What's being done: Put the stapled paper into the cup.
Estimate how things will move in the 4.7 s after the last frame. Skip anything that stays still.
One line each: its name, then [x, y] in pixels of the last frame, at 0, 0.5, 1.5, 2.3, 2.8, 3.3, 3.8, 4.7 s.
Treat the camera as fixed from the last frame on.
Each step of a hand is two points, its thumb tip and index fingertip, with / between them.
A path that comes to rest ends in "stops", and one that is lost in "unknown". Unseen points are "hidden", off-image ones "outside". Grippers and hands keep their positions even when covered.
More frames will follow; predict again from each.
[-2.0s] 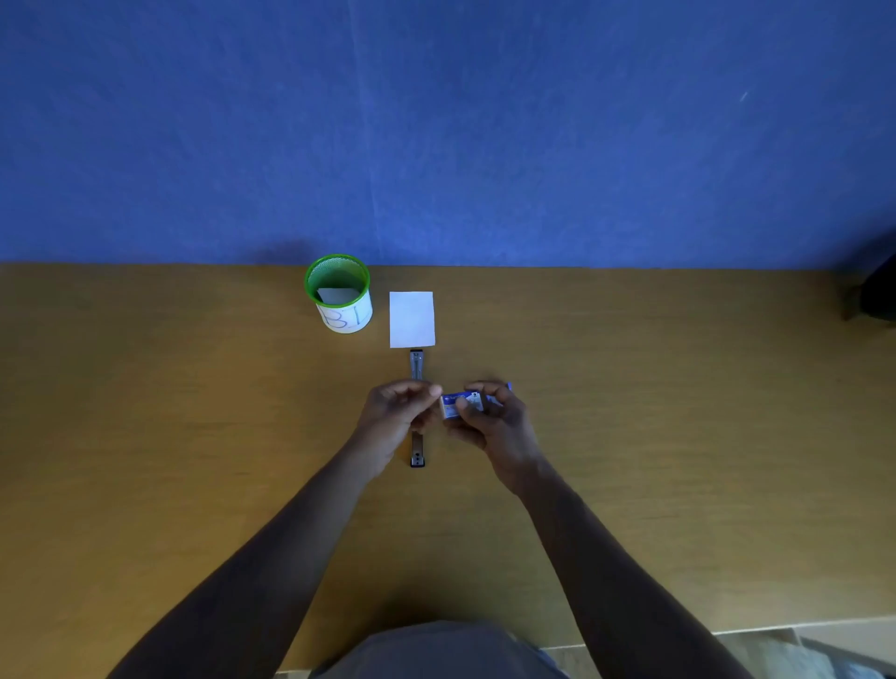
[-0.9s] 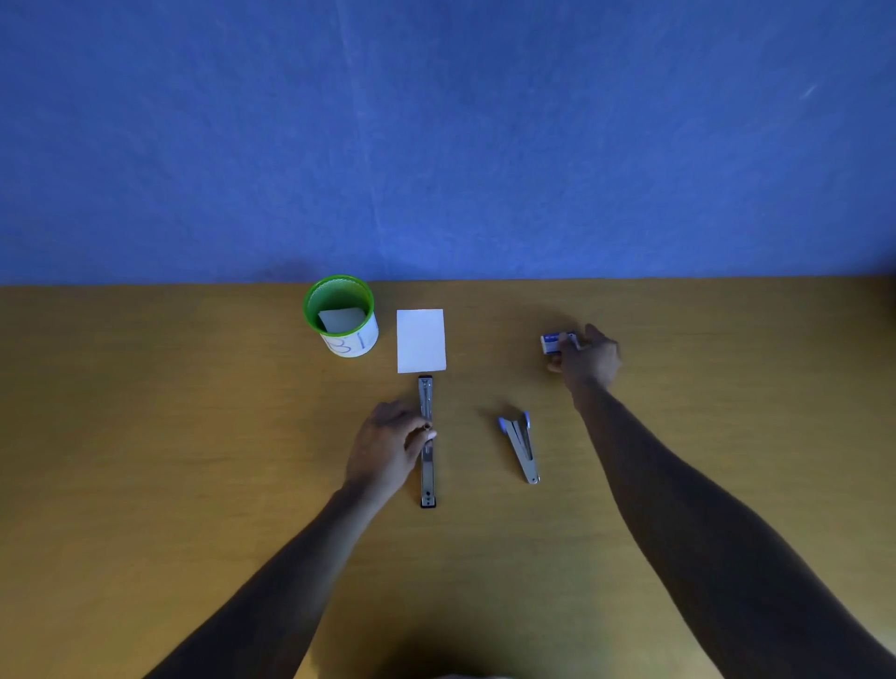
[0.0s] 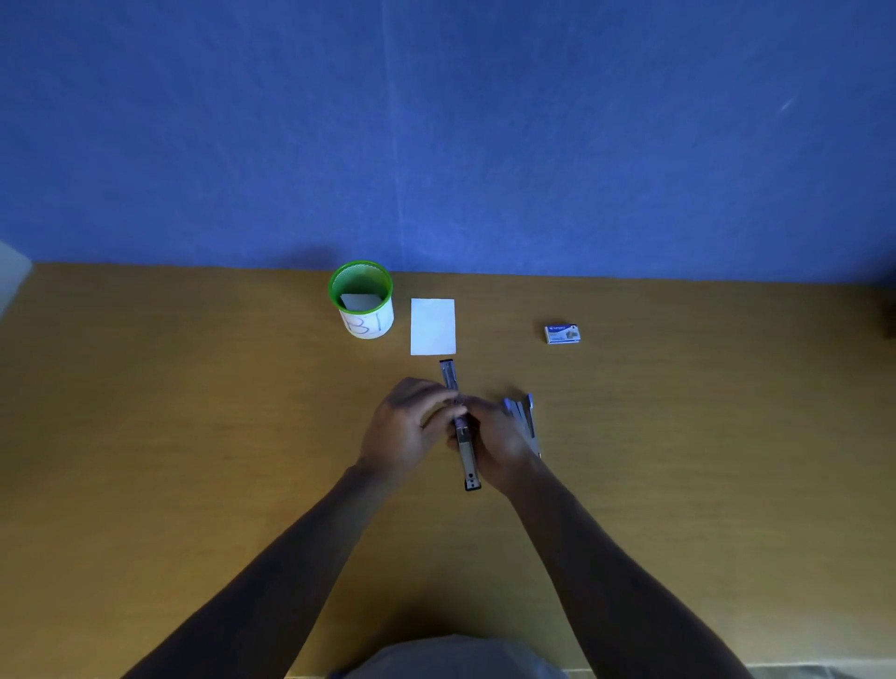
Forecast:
left hand: [457, 409]/[452, 393] [412, 405]/[412, 390] [449, 395]/[453, 383] [452, 397]/[449, 364] [440, 380]/[430, 358] [467, 409]/[465, 403] [461, 390]/[463, 386] [458, 403]/[457, 392]

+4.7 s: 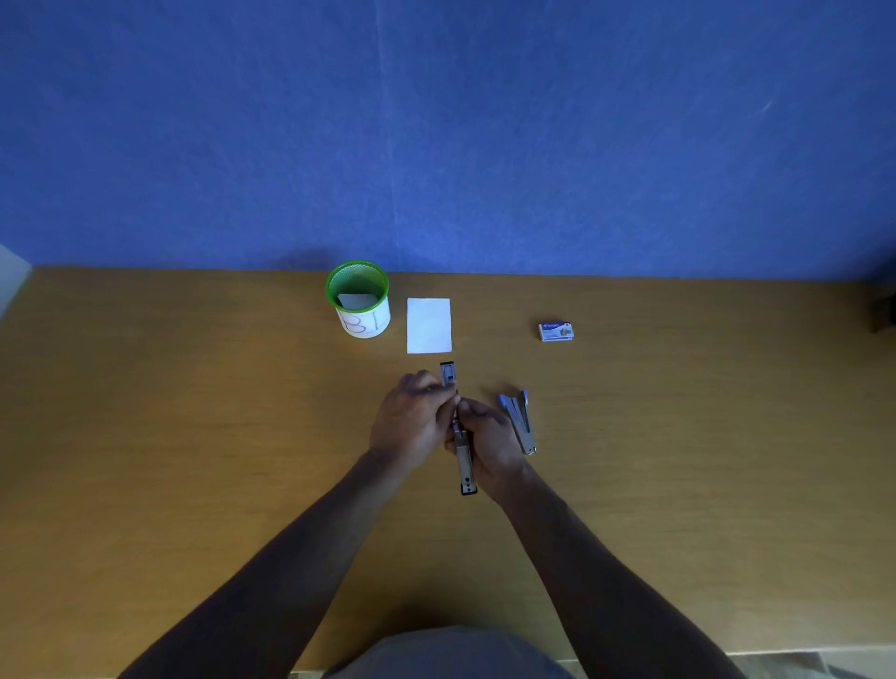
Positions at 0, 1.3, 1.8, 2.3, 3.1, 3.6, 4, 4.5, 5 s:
metal stapler with black tip: [459, 430] [456, 429] [451, 436] [449, 436] [442, 411] [448, 413] [444, 416] stops
left hand: [453, 398]/[452, 388] [441, 390]/[433, 380] [443, 397]/[445, 390] [438, 382]/[440, 389] [445, 406]/[451, 394] [448, 380]/[465, 398] [448, 389]/[452, 406] [435, 382]/[443, 405] [424, 389]/[425, 388]
right hand: [460, 411]/[444, 419] [450, 403]/[435, 417] [447, 407]/[435, 428] [446, 411]/[431, 424] [444, 395]/[446, 400] [445, 391]/[442, 387] [442, 391]/[440, 393] [437, 387]/[449, 395] [425, 391]/[447, 400]

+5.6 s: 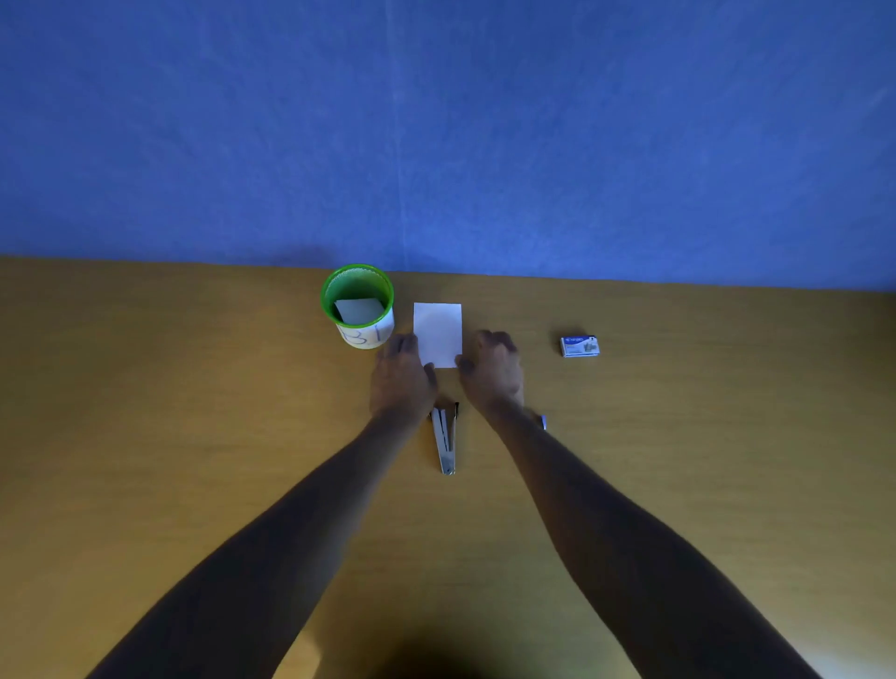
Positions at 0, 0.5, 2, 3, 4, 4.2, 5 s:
small white paper: [438, 335] [439, 333] [459, 404] [460, 402] [457, 422] [456, 426] [398, 397]
left hand: [425, 365]/[416, 345] [438, 359]/[434, 341] [440, 392]/[432, 402] [440, 384]/[443, 384] [438, 402]/[450, 405] [433, 405]/[444, 404] [374, 390]/[375, 395]
right hand: [463, 358]/[475, 342] [445, 360]/[450, 315] [481, 380]/[462, 379] [471, 395]/[466, 372] [478, 394]/[467, 388] [478, 394]/[465, 390] [427, 436]/[457, 409]

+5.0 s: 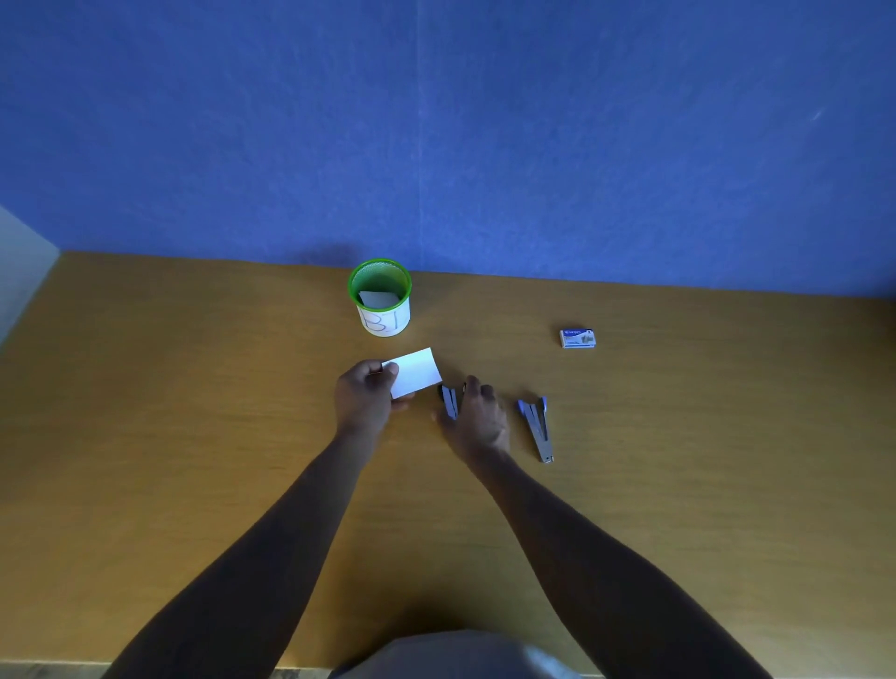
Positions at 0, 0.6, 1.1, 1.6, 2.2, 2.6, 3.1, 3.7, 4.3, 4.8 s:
small white paper: [413, 372] [426, 370] [445, 380] [449, 381] [450, 382] [448, 382] [437, 372] [441, 368] [445, 373] [472, 402]
left hand: [392, 366]/[393, 370] [404, 364]/[404, 367] [428, 371]/[427, 379] [435, 369]/[435, 377] [455, 374]/[442, 376] [450, 372]/[439, 376] [419, 362]/[423, 371] [420, 360]/[421, 358] [426, 366]/[427, 364] [458, 383]/[461, 389]
right hand: [438, 412]/[465, 390] [455, 404]/[449, 405] [447, 400]/[436, 406] [449, 397]/[438, 398] [448, 399]/[438, 399] [445, 398]/[436, 398] [448, 394]/[441, 401] [456, 401]/[474, 402] [455, 382]/[476, 401] [490, 394]/[487, 391]

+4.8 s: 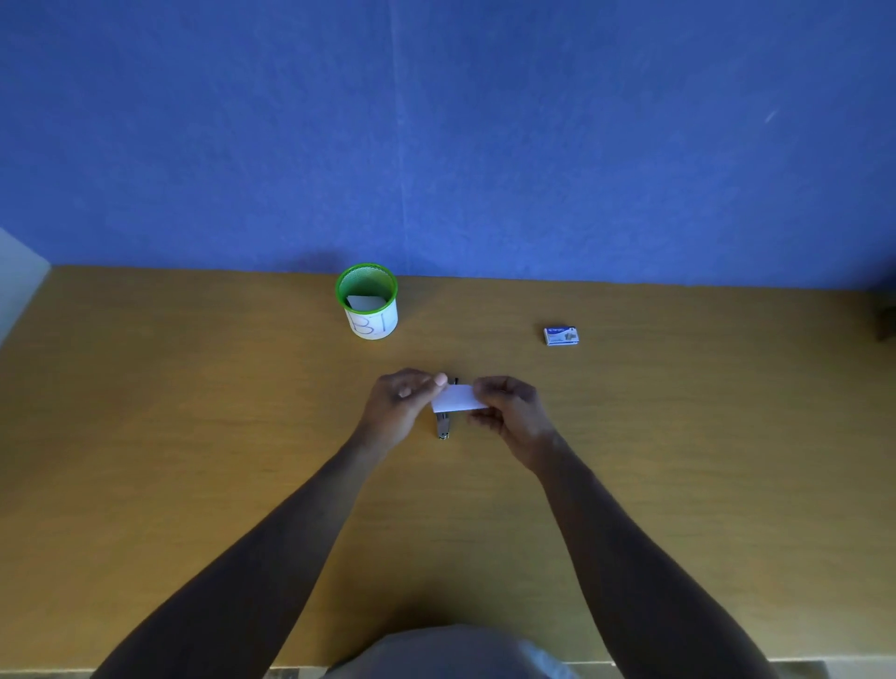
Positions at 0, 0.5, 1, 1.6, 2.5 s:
small white paper: [458, 398] [457, 396] [447, 389] [398, 281] hidden
left hand: [443, 379]/[447, 385] [436, 390]/[432, 381] [425, 379]/[422, 368] [384, 314]/[342, 265] [387, 310]/[352, 266]
right hand: [475, 390]/[472, 387] [476, 396]/[479, 382] [466, 387]/[471, 383] [416, 271]/[416, 272] [365, 285]/[370, 287]

